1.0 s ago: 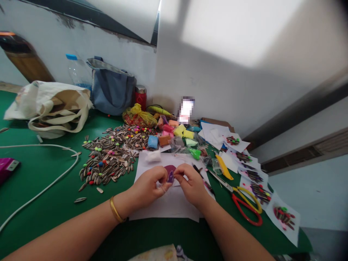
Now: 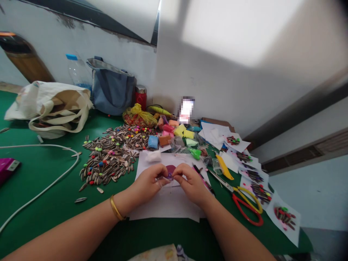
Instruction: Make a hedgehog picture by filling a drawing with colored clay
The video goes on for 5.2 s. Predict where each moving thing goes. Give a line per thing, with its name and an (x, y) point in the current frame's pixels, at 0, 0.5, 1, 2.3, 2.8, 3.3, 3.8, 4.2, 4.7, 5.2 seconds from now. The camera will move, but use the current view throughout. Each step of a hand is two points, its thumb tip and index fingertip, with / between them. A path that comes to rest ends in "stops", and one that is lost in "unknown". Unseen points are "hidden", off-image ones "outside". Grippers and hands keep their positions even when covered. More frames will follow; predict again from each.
left hand: (168, 180)/(167, 178) (170, 182)/(164, 181) (170, 182)/(164, 182) (169, 179)/(169, 179) (169, 182)/(168, 181) (169, 182)/(165, 180) (168, 180)/(166, 179) (172, 184)/(166, 182) (169, 180)/(171, 172) (172, 184)/(168, 183)

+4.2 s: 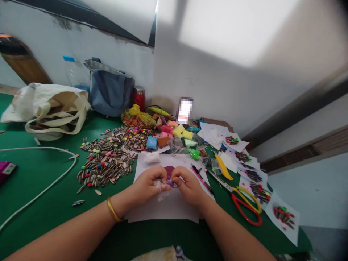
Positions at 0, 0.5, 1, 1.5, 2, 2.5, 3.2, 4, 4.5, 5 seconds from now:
purple clay lump: (170, 183) (169, 178) (170, 181) (172, 177) (171, 173) (165, 173) (169, 176) (170, 177) (176, 170) (171, 170)
clear plastic clay wrapper: (163, 187) (162, 183) (164, 186) (166, 179) (165, 177) (163, 173) (165, 180) (165, 181) (169, 173) (167, 173)
left hand: (170, 185)/(165, 183) (168, 182)/(170, 174) (171, 186)/(167, 184) (170, 176)/(170, 181) (167, 177)/(165, 178) (158, 166)/(159, 167) (167, 177)/(164, 179) (169, 179)/(163, 180) (165, 175)/(157, 177) (160, 171)/(170, 172)
right hand: (174, 178)/(172, 182) (174, 177)/(174, 180) (171, 180)/(175, 183) (178, 173)/(178, 174) (179, 174)/(177, 169) (176, 173)/(173, 173) (169, 183)/(174, 185) (174, 178)/(170, 173) (179, 169)/(180, 168) (175, 173)/(175, 172)

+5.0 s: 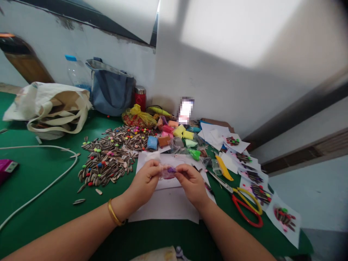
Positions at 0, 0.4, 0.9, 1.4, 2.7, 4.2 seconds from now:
purple clay lump: (171, 170) (167, 172) (164, 171) (163, 172) (161, 170) hidden
clear plastic clay wrapper: (167, 173) (167, 172) (170, 172) (169, 172) (194, 169) (199, 172)
left hand: (161, 171)/(170, 172) (167, 175)/(169, 174) (165, 173)/(168, 168) (165, 175)/(170, 169) (168, 173)/(168, 166) (143, 154)/(167, 156)
right hand: (176, 173)/(175, 172) (173, 177)/(169, 177) (179, 173)/(177, 174) (177, 174)/(173, 172) (200, 162)/(193, 155) (155, 188)/(149, 174)

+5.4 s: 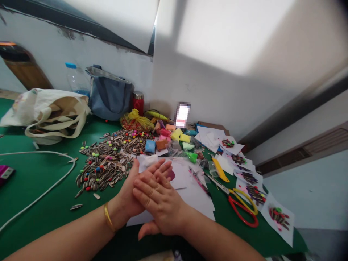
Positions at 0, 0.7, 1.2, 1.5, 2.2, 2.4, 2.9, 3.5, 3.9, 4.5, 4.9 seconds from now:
purple clay lump: hidden hidden hidden hidden (135, 190) (136, 190) (139, 190) (143, 190) (162, 179) (162, 174) (166, 177)
left hand: (138, 158)/(165, 159) (130, 154)/(158, 152) (140, 158)/(164, 158) (135, 156)/(161, 156) (134, 156)/(160, 155) (137, 157)/(163, 158) (136, 156)/(160, 156) (136, 156)/(161, 157) (152, 160)/(165, 165) (163, 171)/(163, 173) (167, 176)/(167, 179)
right hand: (137, 241)/(135, 189) (137, 242)/(134, 191) (137, 239)/(134, 190) (138, 239)/(134, 192) (140, 236)/(136, 189) (141, 225)/(142, 181) (140, 234)/(135, 191) (148, 202)/(142, 192) (165, 183)/(166, 167) (172, 176)/(170, 166) (165, 180)/(162, 175)

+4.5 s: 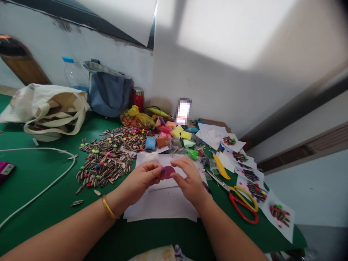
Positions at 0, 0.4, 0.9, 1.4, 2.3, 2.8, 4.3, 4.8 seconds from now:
purple clay lump: (163, 171) (166, 174) (151, 157) (158, 162) (165, 175) (166, 175) (162, 168) (164, 172)
paper card with hedgehog drawing: (166, 178) (166, 178) (165, 176) (158, 183) (156, 188) stops
small purple clay piece: hidden hidden hidden hidden hidden hidden (182, 162) (175, 165)
left hand: (163, 168)/(163, 170) (167, 173)/(168, 176) (154, 154)/(152, 156) (161, 163)/(159, 161) (168, 172)/(166, 181) (167, 171)/(166, 183) (164, 169)/(163, 169) (166, 169)/(163, 178)
right hand: (172, 173)/(170, 163) (165, 177)/(163, 172) (181, 168)/(177, 161) (176, 170)/(166, 159) (167, 176)/(164, 175) (167, 177)/(164, 176) (183, 162)/(182, 163) (178, 165)/(174, 164)

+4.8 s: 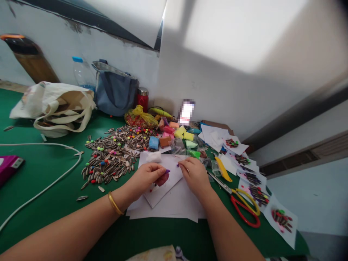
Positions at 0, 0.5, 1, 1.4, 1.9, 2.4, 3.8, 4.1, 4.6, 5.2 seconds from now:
clear plastic clay wrapper: (202, 172) (202, 172) (202, 172) (202, 172) (202, 172) (202, 172) hidden hidden (197, 171) (179, 171)
left hand: (169, 169)/(166, 178) (172, 172)/(167, 179) (171, 172)/(167, 179) (168, 169)/(165, 165) (171, 172)/(169, 166) (171, 175)/(168, 180) (168, 170)/(165, 162) (167, 166)/(166, 171) (166, 166)/(162, 173) (170, 174)/(168, 172)
right hand: (181, 165)/(177, 164) (170, 175)/(168, 176) (170, 176)/(169, 177) (170, 176)/(169, 176) (165, 179)/(168, 178) (167, 180)/(166, 172) (182, 170)/(179, 171) (194, 161)/(190, 161) (198, 175)/(198, 169) (181, 172)/(179, 173)

